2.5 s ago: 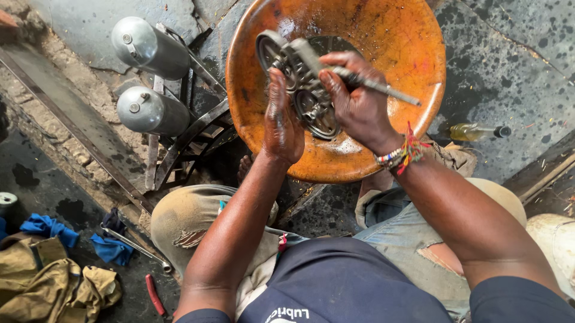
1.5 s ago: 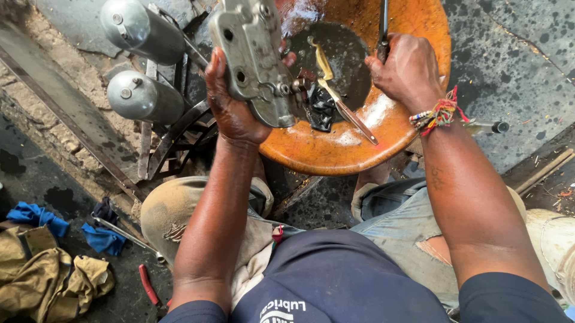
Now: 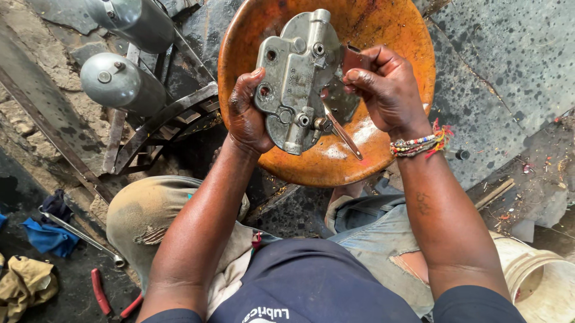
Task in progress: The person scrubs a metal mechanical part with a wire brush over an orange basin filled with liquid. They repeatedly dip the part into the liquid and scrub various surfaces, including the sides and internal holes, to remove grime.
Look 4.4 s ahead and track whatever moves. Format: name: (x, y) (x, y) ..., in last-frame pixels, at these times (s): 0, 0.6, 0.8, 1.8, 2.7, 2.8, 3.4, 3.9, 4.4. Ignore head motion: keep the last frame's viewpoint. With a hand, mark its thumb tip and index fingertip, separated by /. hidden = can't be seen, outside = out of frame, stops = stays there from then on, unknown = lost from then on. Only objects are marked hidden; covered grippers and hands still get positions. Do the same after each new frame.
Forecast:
grey cast metal filter head: (296, 83) (300, 89) (304, 93) (315, 99) (315, 107) (314, 115) (319, 116) (312, 113) (312, 102)
reddish-brown sandpaper strip: (356, 63) (371, 60) (355, 65) (306, 83) (341, 45) (346, 41) (323, 54) (338, 55) (350, 64)
left hand: (255, 70)/(295, 60) (259, 71)/(305, 64) (270, 87)/(308, 75) (279, 73)/(306, 82) (284, 85)/(318, 86) (294, 83)/(321, 88) (289, 90)/(322, 89) (289, 84)/(317, 91) (279, 76)/(317, 77)
right hand: (354, 72)/(359, 60) (365, 75)/(375, 70) (348, 88)/(352, 86) (297, 109)/(294, 108) (309, 91)/(310, 86) (311, 87)/(311, 82) (309, 104)/(308, 99) (317, 93)/(316, 96) (373, 63)/(374, 60)

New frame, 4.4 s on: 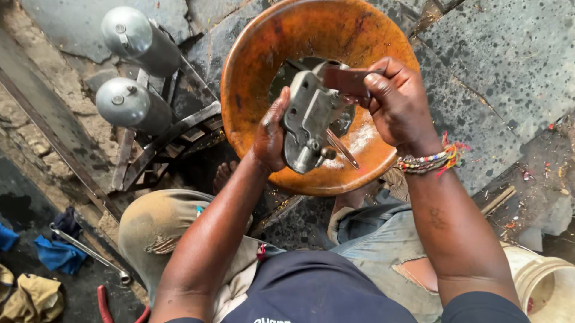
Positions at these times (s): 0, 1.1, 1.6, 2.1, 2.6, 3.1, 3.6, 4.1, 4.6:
grey cast metal filter head: (312, 117) (312, 114) (314, 114) (315, 120) (311, 133) (307, 122) (307, 118) (307, 124) (317, 114)
reddish-brown sandpaper strip: (347, 81) (324, 103) (329, 96) (330, 95) (310, 110) (305, 108) (308, 104) (311, 104) (374, 64)
left hand: (281, 93)/(316, 93) (312, 116)/(315, 102) (304, 105)/(313, 105) (312, 112)/(297, 66) (317, 116)/(321, 110) (297, 101)/(302, 95) (299, 99)/(301, 90) (305, 105)/(310, 90) (275, 88)/(306, 84)
right hand: (368, 80)/(369, 77) (324, 110)/(329, 101) (328, 111)/(335, 98) (338, 102)/(329, 105) (315, 120)/(309, 114) (313, 126)/(317, 127) (318, 120)/(323, 113) (317, 118)/(317, 116) (367, 75)/(367, 72)

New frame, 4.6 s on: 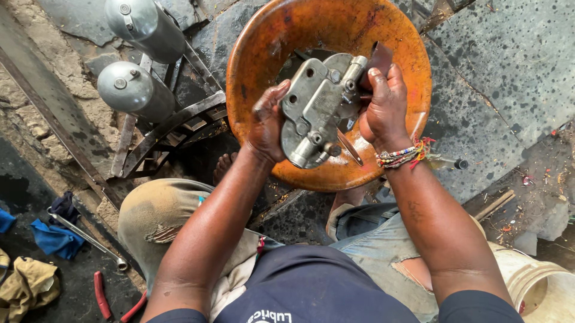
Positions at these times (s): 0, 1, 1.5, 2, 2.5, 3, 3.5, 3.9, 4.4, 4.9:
grey cast metal filter head: (320, 109) (317, 106) (300, 130) (300, 125) (297, 115) (296, 116) (302, 107) (297, 122) stops
reddish-brown sandpaper strip: (379, 61) (372, 64) (321, 116) (333, 108) hidden hidden hidden hidden hidden hidden
left hand: (279, 82)/(311, 79) (266, 101)/(317, 76) (273, 124)/(305, 101) (275, 115)/(299, 105) (272, 107)/(295, 92) (267, 108)/(301, 94) (263, 106)/(294, 89) (269, 114)/(301, 96) (267, 102)/(296, 95) (268, 110)/(300, 97)
right hand: (371, 72)/(371, 68) (383, 85)/(383, 57) (318, 119)/(323, 104) (322, 105)/(323, 85) (321, 108)/(310, 93) (316, 105)/(302, 93) (301, 128)/(288, 113) (324, 90)/(317, 73) (333, 92)/(322, 71) (331, 99)/(319, 90)

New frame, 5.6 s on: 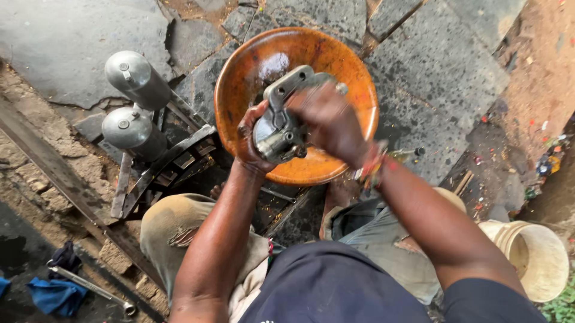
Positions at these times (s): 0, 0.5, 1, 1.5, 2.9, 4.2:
left hand: (259, 104)/(284, 100) (261, 103)/(284, 96) (264, 109)/(283, 100) (264, 105)/(288, 99) (270, 105)/(285, 90) (282, 101)/(282, 75)
right hand: (310, 119)/(293, 105) (294, 117)/(279, 104) (294, 113)/(281, 99) (307, 114)/(293, 102) (299, 143)/(278, 136) (299, 109)/(301, 100)

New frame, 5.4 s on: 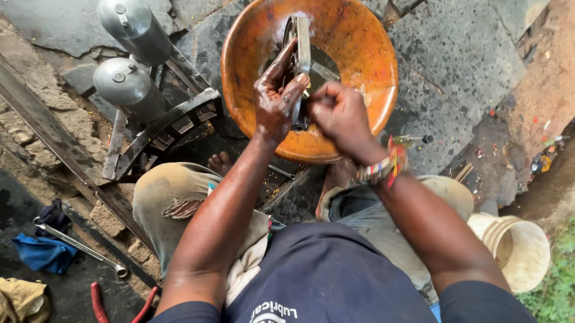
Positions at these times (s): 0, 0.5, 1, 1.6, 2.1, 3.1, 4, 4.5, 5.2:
grey cast metal filter head: (300, 72) (307, 80) (309, 93) (312, 87) (303, 81) (305, 85) (304, 91) (319, 95) (327, 85)
reddish-brown sandpaper strip: (310, 106) (319, 112) hidden hidden hidden hidden hidden (354, 63) hidden
left hand: (303, 77)/(293, 42) (294, 80)/(306, 53) (285, 77)/(307, 70) (269, 75)/(295, 67) (266, 69)/(297, 58) (261, 74)/(288, 59) (270, 81)/(294, 61) (294, 102)/(311, 73) (320, 111)/(323, 89)
right hand: (310, 105)/(312, 105) (313, 113)/(312, 110) (335, 95)/(326, 83) (326, 105)/(312, 93) (320, 101)/(303, 92) (313, 110)/(302, 95) (323, 97)/(312, 84) (355, 63)/(353, 58) (338, 95)/(321, 84)

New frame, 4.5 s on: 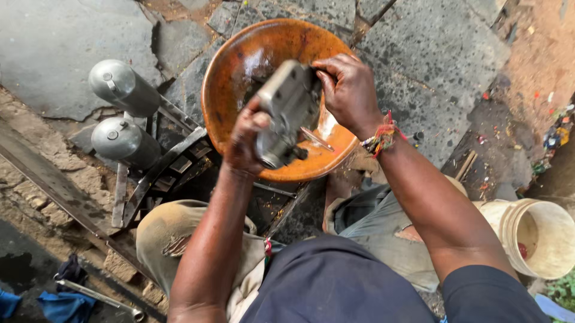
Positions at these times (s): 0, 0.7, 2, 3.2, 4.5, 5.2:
grey cast metal filter head: (287, 112) (295, 100) (292, 92) (297, 98) (294, 104) (279, 98)
reddish-brown sandpaper strip: (315, 75) hidden hidden (309, 62) (313, 89) (306, 91)
left hand: (263, 124)/(277, 93) (294, 126)/(293, 104) (289, 122)/(284, 91) (287, 121)/(285, 104) (280, 124)/(289, 92) (280, 128)/(283, 100)
right hand: (316, 75)/(313, 70) (306, 108)/(287, 101) (320, 65)/(302, 53) (324, 63)/(311, 54) (326, 86)/(310, 68) (312, 89)/(303, 81)

